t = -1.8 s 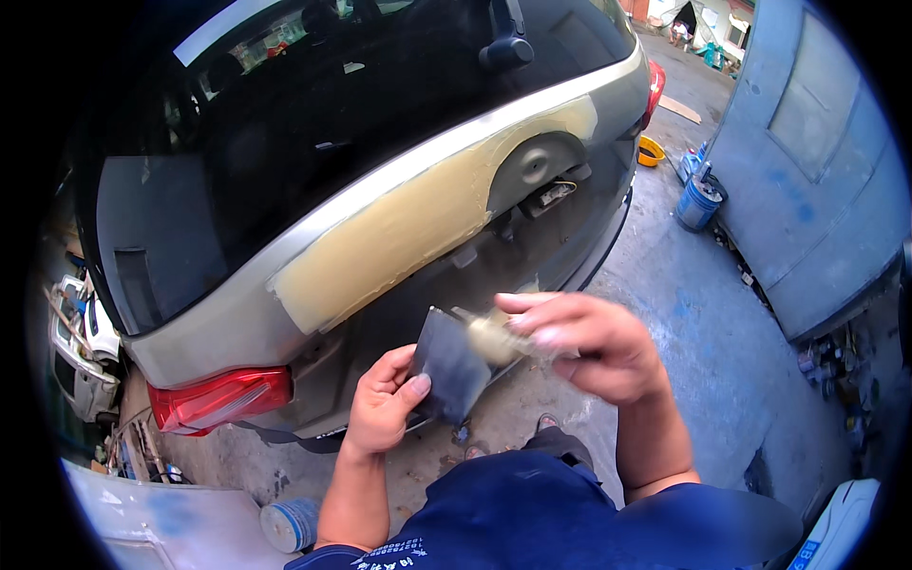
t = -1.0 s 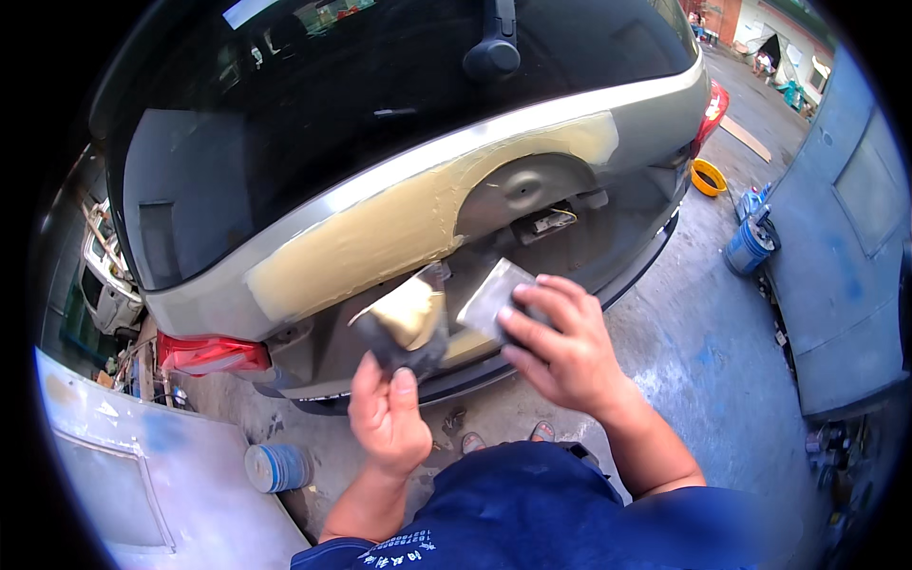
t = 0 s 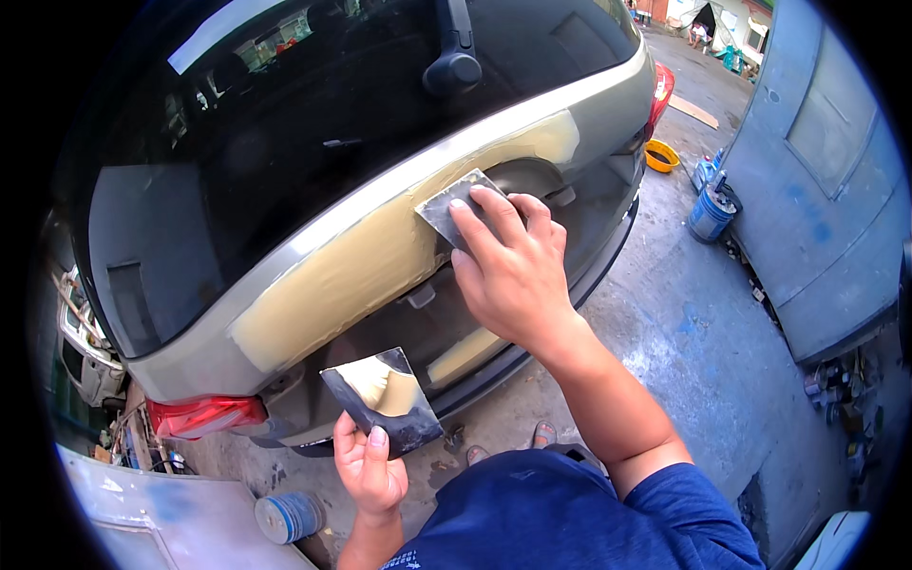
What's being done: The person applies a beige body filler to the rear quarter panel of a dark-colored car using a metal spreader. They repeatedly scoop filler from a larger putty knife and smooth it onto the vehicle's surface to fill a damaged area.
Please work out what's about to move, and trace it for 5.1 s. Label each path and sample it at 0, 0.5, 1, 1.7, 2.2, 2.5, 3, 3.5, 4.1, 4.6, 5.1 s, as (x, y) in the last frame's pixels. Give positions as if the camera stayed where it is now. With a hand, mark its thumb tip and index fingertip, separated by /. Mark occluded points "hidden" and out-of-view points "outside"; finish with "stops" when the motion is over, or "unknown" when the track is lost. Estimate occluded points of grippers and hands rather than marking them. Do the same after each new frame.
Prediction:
large metal putty knife with beige filler: (382, 399) (388, 398) (395, 392) (391, 393) (392, 394) (388, 396) hidden hidden (375, 394) (358, 397) (378, 371)
small metal spreader: (465, 212) (479, 190) (495, 180) (457, 211) (455, 217) (468, 220) (467, 210) (462, 208) (443, 230) (444, 287) (458, 378)
right hand: (469, 252)/(462, 204) (479, 236)/(475, 190) (490, 220)/(490, 176) (466, 259)/(456, 216) (466, 267)/(452, 228) (460, 268)/(463, 220) (454, 258)/(462, 208) (451, 253)/(457, 206) (439, 278)/(439, 228) (442, 327)/(438, 288) (481, 426)/(456, 389)

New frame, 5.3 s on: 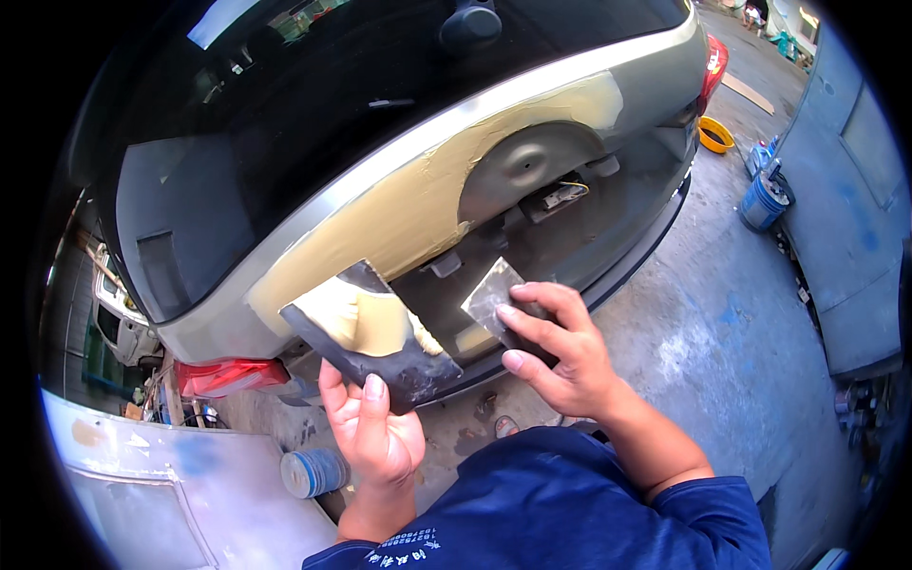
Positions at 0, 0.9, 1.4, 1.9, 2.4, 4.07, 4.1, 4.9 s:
large metal putty knife with beige filler: (369, 336) (337, 360) (345, 355) (343, 359) (359, 357) (353, 359) (356, 358) (355, 351)
small metal spreader: (507, 309) (463, 174) (457, 172) (453, 229) (470, 297) (459, 280) (461, 285) (564, 134)
left hand: (377, 385)/(341, 334) (351, 407)/(314, 362) (354, 403)/(318, 358) (352, 403)/(316, 360) (362, 397)/(335, 347) (354, 399)/(329, 351) (356, 397)/(331, 349) (355, 391)/(328, 341)
right hand: (509, 363)/(500, 321) (474, 228)/(458, 171) (464, 227)/(451, 170) (457, 277)/(444, 229) (467, 353)/(457, 304) (461, 329)/(450, 280) (461, 338)/(452, 288) (544, 163)/(567, 126)

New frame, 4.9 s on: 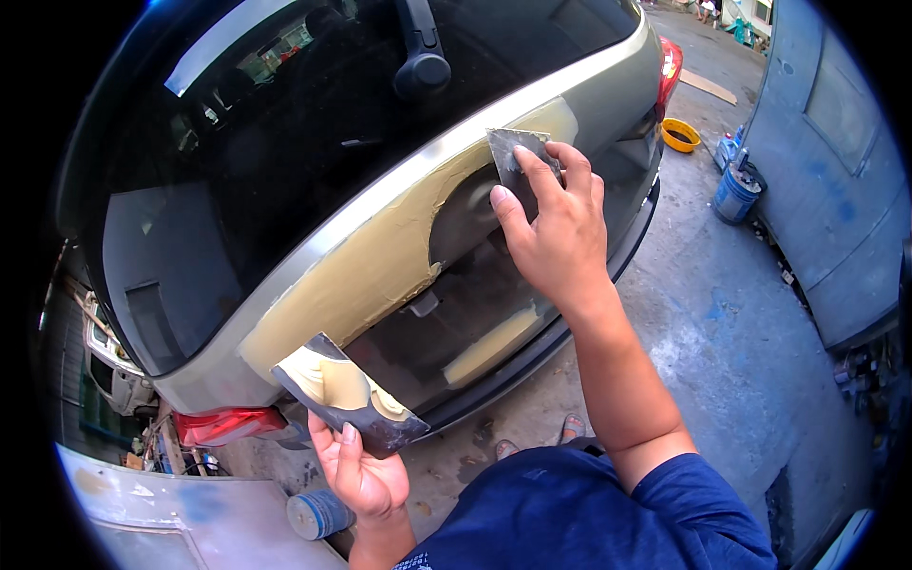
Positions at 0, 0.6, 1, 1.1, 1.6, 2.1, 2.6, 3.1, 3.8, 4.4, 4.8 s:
small metal spreader: (522, 167) (443, 228) (469, 201) (432, 227) (511, 171) (429, 263) (454, 297) (476, 197) (424, 297) (458, 404) (489, 281)
left hand: (350, 433)/(319, 387) (348, 428)/(318, 383) (349, 431)/(321, 385) (350, 430)/(322, 385) (349, 432)/(320, 389) (343, 433)/(315, 388) (339, 420)/(309, 373) (330, 432)/(302, 388) (331, 433)/(307, 390) (353, 423)/(329, 376) (347, 436)/(318, 390)
right hand: (505, 198)/(524, 159) (444, 266)/(453, 214) (457, 238)/(473, 190) (427, 270)/(435, 219) (491, 204)/(516, 161) (427, 315)/(428, 266) (468, 350)/(468, 305) (455, 232)/(487, 192) (421, 340)/(433, 298) (473, 455)/(451, 408) (501, 289)/(481, 260)

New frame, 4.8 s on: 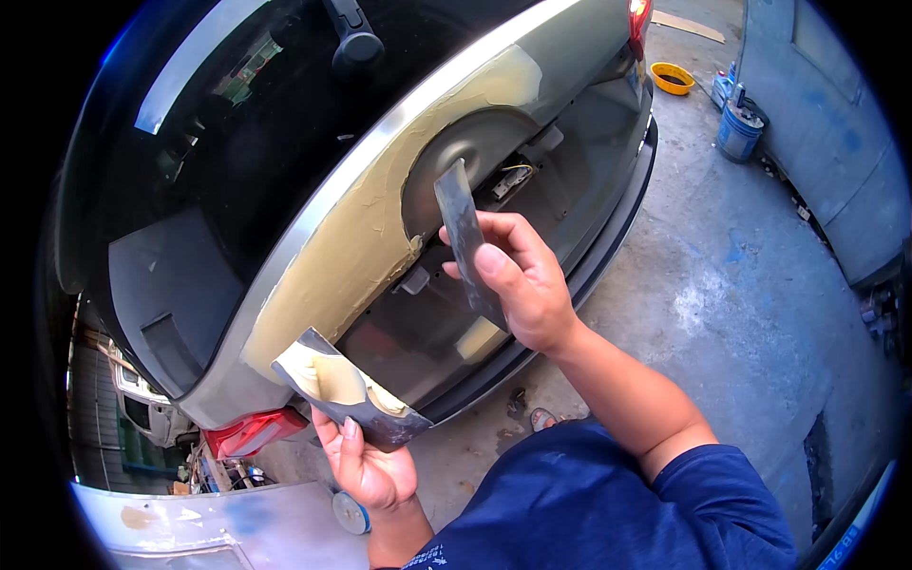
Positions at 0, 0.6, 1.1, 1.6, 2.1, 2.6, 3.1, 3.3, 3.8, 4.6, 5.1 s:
large metal putty knife with beige filler: (348, 390) (346, 394) (353, 389) (357, 387) hidden hidden hidden hidden hidden (371, 387) (545, 365)
small metal spreader: (469, 245) (403, 256) (429, 284) (413, 270) (418, 268) (409, 278) (402, 274) (400, 273) (399, 266) (513, 269) (578, 286)
right hand: (480, 250)/(460, 225) (416, 299)/(418, 257) (450, 326)/(448, 289) (435, 312)/(429, 270) (439, 313)/(435, 269) (431, 325)/(429, 280) (417, 321)/(420, 278) (415, 319)/(419, 275) (412, 314)/(418, 269) (541, 298)/(515, 255) (598, 295)/(570, 274)

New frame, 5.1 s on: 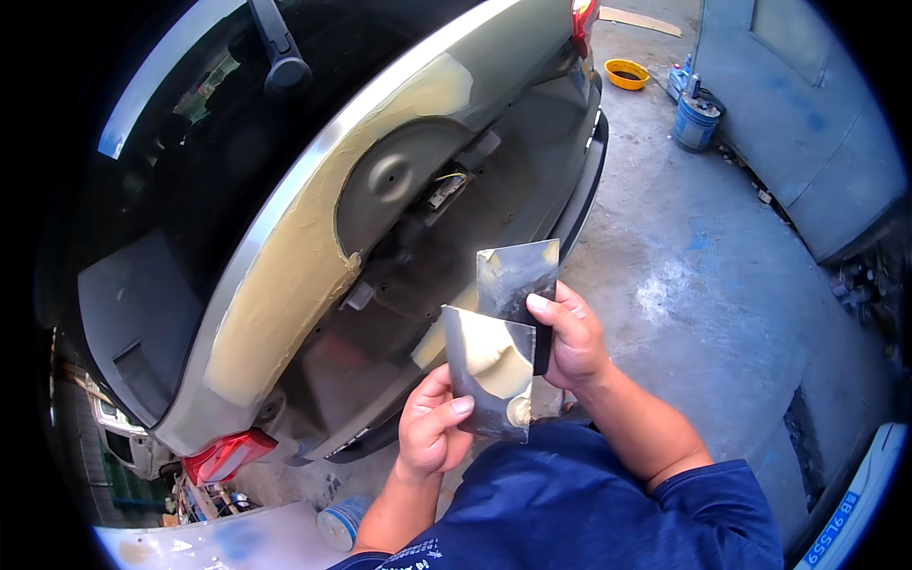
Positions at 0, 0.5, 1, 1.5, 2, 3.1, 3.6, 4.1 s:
large metal putty knife with beige filler: (490, 372) (501, 386) (483, 398) (509, 397) (495, 385) (480, 241) (514, 270) (467, 273)
small metal spreader: (517, 291) (531, 317) (520, 333) (555, 335) (540, 320) (577, 289) (605, 188) (533, 190)
left hand: (463, 404)/(475, 356) (470, 412)/(490, 366) (451, 422)/(474, 374) (471, 416)/(498, 373) (457, 404)/(486, 363) (506, 302)/(459, 245) (502, 305)/(493, 259) (458, 309)/(442, 263)
right hand: (538, 298)/(509, 280) (606, 237)/(515, 236) (621, 279)/(614, 271) (554, 321)/(550, 282) (685, 326)/(683, 300) (594, 287)/(577, 247) (634, 214)/(611, 170) (569, 229)/(537, 203)

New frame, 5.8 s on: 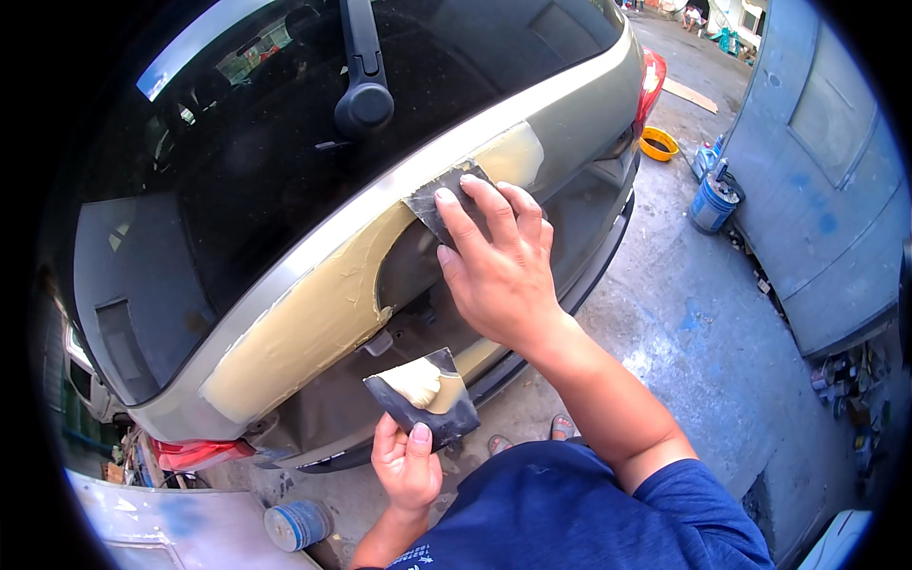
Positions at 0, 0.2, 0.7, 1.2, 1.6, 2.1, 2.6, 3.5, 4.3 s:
small metal spreader: (450, 204) (461, 216) (455, 217) (467, 207) (442, 214) (480, 197) (483, 182) (482, 198) (519, 168)
right hand: (457, 257)/(448, 206) (463, 265)/(454, 216) (462, 268)/(449, 222) (474, 261)/(465, 210) (449, 269)/(437, 218) (490, 245)/(479, 194) (487, 232)/(479, 181) (489, 250)/(481, 202) (524, 221)/(515, 173)

